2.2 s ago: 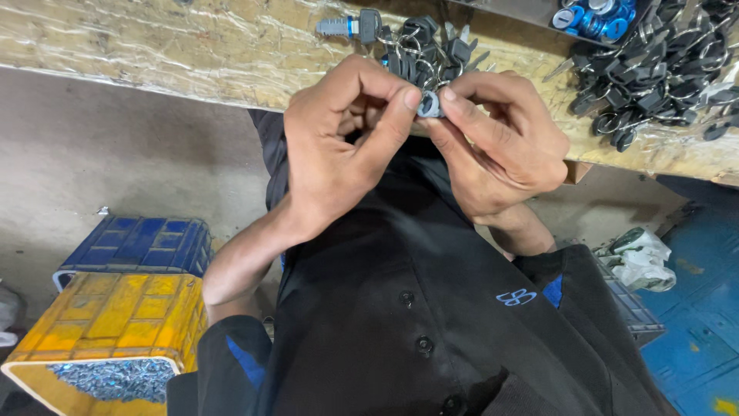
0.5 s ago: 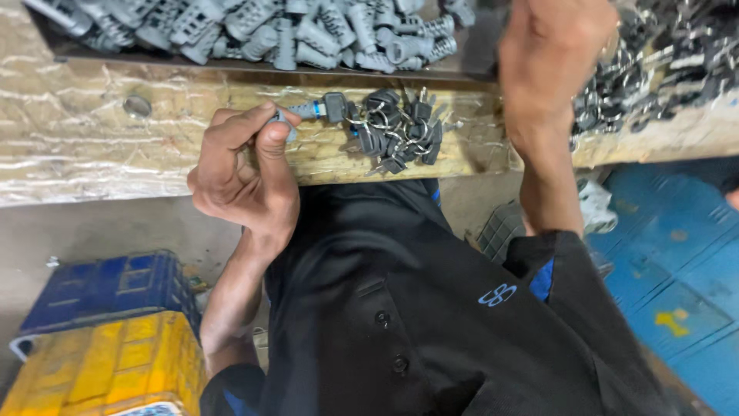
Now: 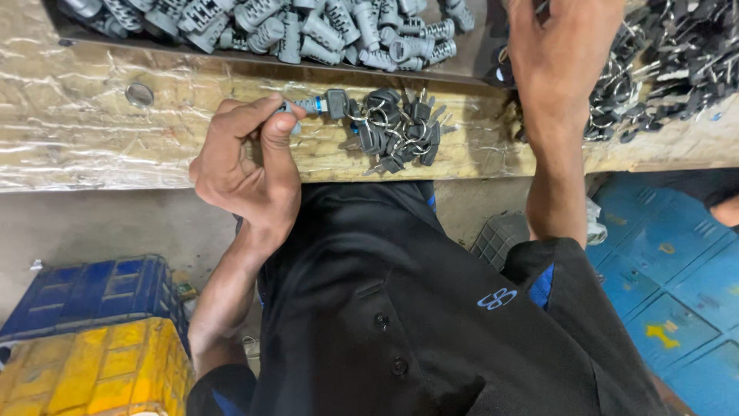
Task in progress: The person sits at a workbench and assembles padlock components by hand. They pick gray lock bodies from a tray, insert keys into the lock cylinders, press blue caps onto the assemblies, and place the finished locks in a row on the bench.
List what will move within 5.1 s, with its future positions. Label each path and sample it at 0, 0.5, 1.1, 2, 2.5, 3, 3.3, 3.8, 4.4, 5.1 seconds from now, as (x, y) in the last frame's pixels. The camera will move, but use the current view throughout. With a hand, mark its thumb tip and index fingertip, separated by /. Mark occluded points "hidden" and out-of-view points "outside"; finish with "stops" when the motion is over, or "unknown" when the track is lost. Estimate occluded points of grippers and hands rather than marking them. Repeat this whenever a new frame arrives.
bunch of black-headed keys: (395, 127) (395, 127) (395, 127) (395, 127) (392, 142) (395, 121) (396, 115) (396, 132) stops
gray lock cylinder: (290, 118) (353, 148) (390, 208) (347, 184) (316, 167) (328, 153) (332, 147) (342, 136) (333, 121) (333, 121)
blue lock cap: hidden hidden (403, 196) (318, 184) (325, 165) (338, 157) (345, 161) (353, 128) stops
left hand: (285, 108)/(272, 101) (339, 130)/(333, 126) (389, 189)/(380, 180) (305, 170)/(323, 176) (308, 154)/(335, 146) (332, 140)/(332, 137) (329, 146)/(333, 136) (343, 127)/(342, 108) (261, 86)/(267, 91) (344, 122)/(344, 108)
right hand: outside/(539, 9) (497, 35)/(502, 61) (397, 184)/(408, 180) (367, 191)/(357, 168) (403, 140)/(398, 135) (359, 145)/(387, 130) (358, 137)/(379, 135) (390, 201)/(394, 192) unknown

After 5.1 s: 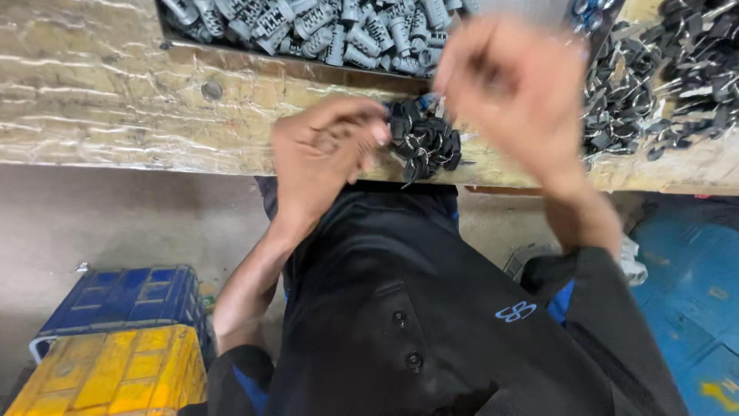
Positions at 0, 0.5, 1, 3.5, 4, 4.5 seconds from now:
left hand: (376, 128)/(377, 116) (333, 106)/(336, 101) (315, 112)/(317, 114) (302, 93)/(310, 96) (390, 139)/(403, 137) (391, 148)/(399, 141)

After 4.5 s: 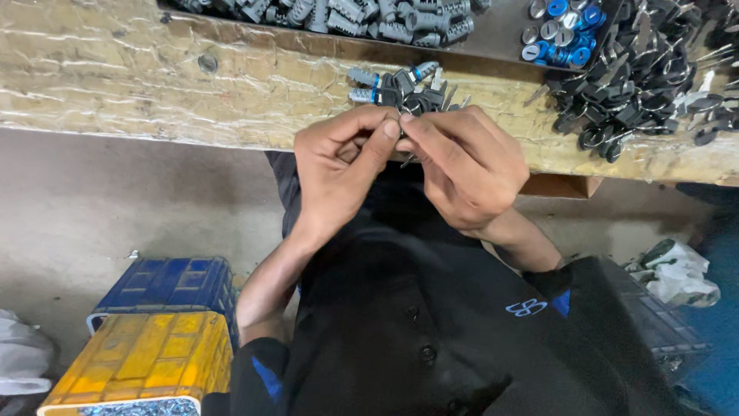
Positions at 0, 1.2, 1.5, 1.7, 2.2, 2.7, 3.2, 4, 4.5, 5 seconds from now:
bunch of black-headed keys: (416, 97) (416, 97) (416, 97) (416, 97) (416, 97) (416, 97) (416, 97) (416, 97) (416, 97) (401, 97)
gray lock cylinder: hidden outside (436, 126) (434, 133) (422, 143) (379, 137) (321, 97) (425, 161) (377, 145) (329, 130)
blue lock cap: hidden hidden hidden hidden hidden hidden hidden (433, 156) (385, 143) (337, 130)
tiny metal lock part: (401, 118) (388, 98) (419, 119) (422, 126) hidden hidden hidden hidden hidden hidden
left hand: (391, 126)/(400, 120) (378, 96)/(391, 108) (410, 114)/(415, 133) (417, 124)/(416, 134) (413, 134)/(399, 136) (371, 124)/(369, 120) (313, 91)/(306, 84) (411, 163)/(412, 160) (415, 186)/(425, 182) (339, 128)/(339, 115)
right hand: (412, 128)/(421, 110) (486, 3)/outside (436, 133)/(450, 107) (430, 140)/(446, 120) (421, 149)/(437, 127) (457, 120)/(470, 106) unknown

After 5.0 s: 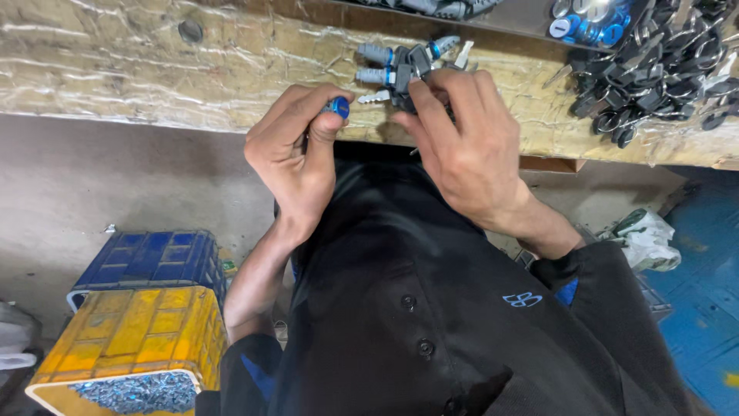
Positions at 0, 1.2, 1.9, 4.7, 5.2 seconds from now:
bunch of black-headed keys: (416, 74) (442, 110) (481, 122) (391, 79) (391, 79)
gray lock cylinder: (369, 75) (419, 72) hidden hidden hidden
blue lock cap: (387, 76) (423, 86) hidden hidden hidden
blue lock cap: (339, 107) (426, 120) hidden hidden hidden
left hand: (342, 106)/(341, 90) (405, 134)/(427, 103) (462, 171)/(431, 73) (425, 116)/(431, 114) (331, 33)/(332, 34)
right hand: (402, 120)/(416, 84) (440, 108)/(442, 101) (531, 78)/(520, 92) (429, 101)/(436, 95) unknown

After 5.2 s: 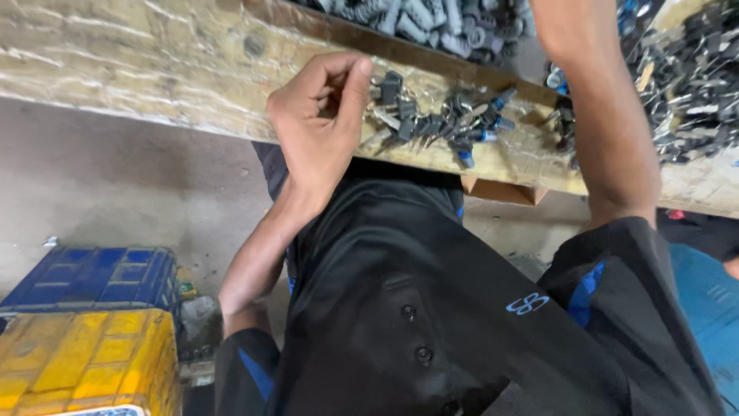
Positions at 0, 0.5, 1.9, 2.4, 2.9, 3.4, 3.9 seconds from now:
tiny metal lock part: hidden hidden (426, 130) (388, 97) (350, 65) (422, 129) (418, 138)
left hand: (366, 66)/(365, 67) (348, 66)/(358, 74) (415, 123)/(418, 124) (352, 60)/(352, 60) (344, 68)/(358, 74) (406, 125)/(418, 124) (409, 135)/(418, 133)

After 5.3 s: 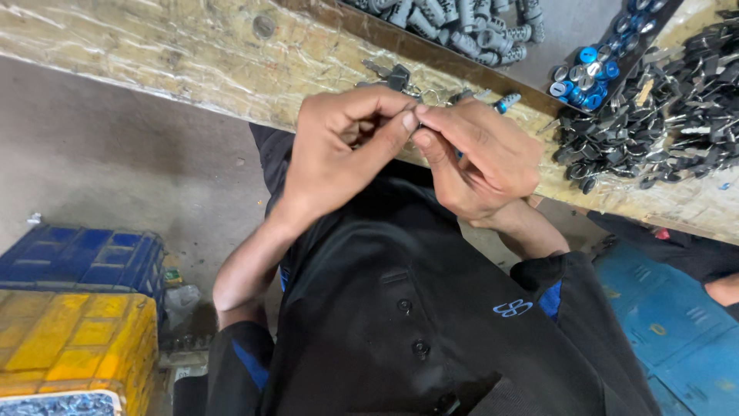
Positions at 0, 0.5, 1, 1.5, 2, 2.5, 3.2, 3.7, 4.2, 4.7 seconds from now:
gray lock cylinder: hidden hidden hidden (473, 156) (463, 160) (457, 158) (375, 121) (328, 77) (343, 93) (409, 222)
tiny metal lock part: (416, 117) (341, 55) hidden hidden hidden hidden hidden hidden hidden hidden
left hand: (411, 120)/(419, 120) (331, 48)/(336, 59) (356, 63)/(365, 67) (459, 143)/(454, 159) (446, 152)/(440, 160) (445, 148)/(429, 156) (371, 115)/(360, 106) (328, 71)/(312, 62) (341, 82)/(334, 82) (428, 213)/(416, 200)

